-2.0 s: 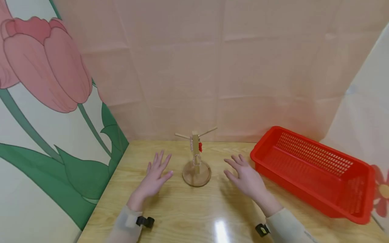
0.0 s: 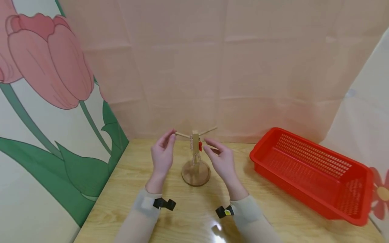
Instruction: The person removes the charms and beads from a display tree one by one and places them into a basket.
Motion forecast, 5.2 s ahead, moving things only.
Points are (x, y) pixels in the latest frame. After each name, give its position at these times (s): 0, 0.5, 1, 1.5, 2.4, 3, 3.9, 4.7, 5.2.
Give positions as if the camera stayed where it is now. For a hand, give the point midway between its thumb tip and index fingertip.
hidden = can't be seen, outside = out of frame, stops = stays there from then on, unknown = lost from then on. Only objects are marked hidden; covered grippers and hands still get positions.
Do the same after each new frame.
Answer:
red charm keychain: (200, 144) (200, 144) (200, 144) (200, 146) (200, 145) (200, 145) (203, 143) (206, 142) (208, 141)
right hand: (211, 143) (208, 141) (206, 141) (206, 140) (205, 139) (206, 139) (210, 137) (214, 136) (216, 136)

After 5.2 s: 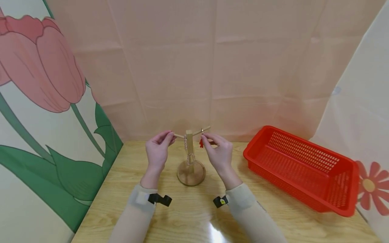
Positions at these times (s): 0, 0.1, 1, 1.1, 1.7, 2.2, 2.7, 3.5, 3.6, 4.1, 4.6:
red charm keychain: (202, 141) (202, 141) (206, 140) (206, 140) (208, 138) (214, 136) (220, 133) (237, 134) (240, 135) (252, 138) (271, 143)
right hand: (209, 135) (210, 136) (213, 135) (213, 134) (217, 132) (222, 130) (230, 126) (248, 128) (251, 128) (264, 133) (282, 137)

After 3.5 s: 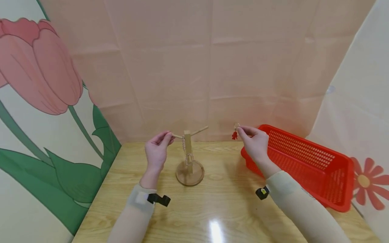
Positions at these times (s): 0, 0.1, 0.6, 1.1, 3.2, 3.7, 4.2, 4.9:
red charm keychain: (235, 134) (237, 134) (249, 137) (268, 141) hidden (298, 172) stops
right hand: (245, 127) (249, 127) (261, 132) (278, 136) unknown

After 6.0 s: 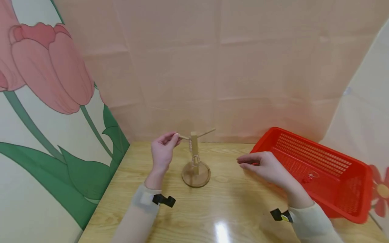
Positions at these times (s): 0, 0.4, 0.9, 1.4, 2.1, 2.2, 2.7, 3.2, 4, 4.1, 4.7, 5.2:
right hand: (246, 165) (231, 168) (217, 167) (207, 159) stops

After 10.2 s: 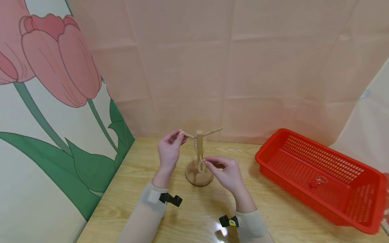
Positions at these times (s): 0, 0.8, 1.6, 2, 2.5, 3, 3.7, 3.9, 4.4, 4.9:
pale bead bracelet: (202, 166) (206, 165) (208, 163) (211, 162) (213, 161) (214, 161) (216, 160) (217, 159) (220, 158) (222, 157)
right hand: (212, 162) (216, 161) (218, 159) (220, 158) (222, 157) (223, 157) (226, 156) (227, 156) (230, 154) (233, 153)

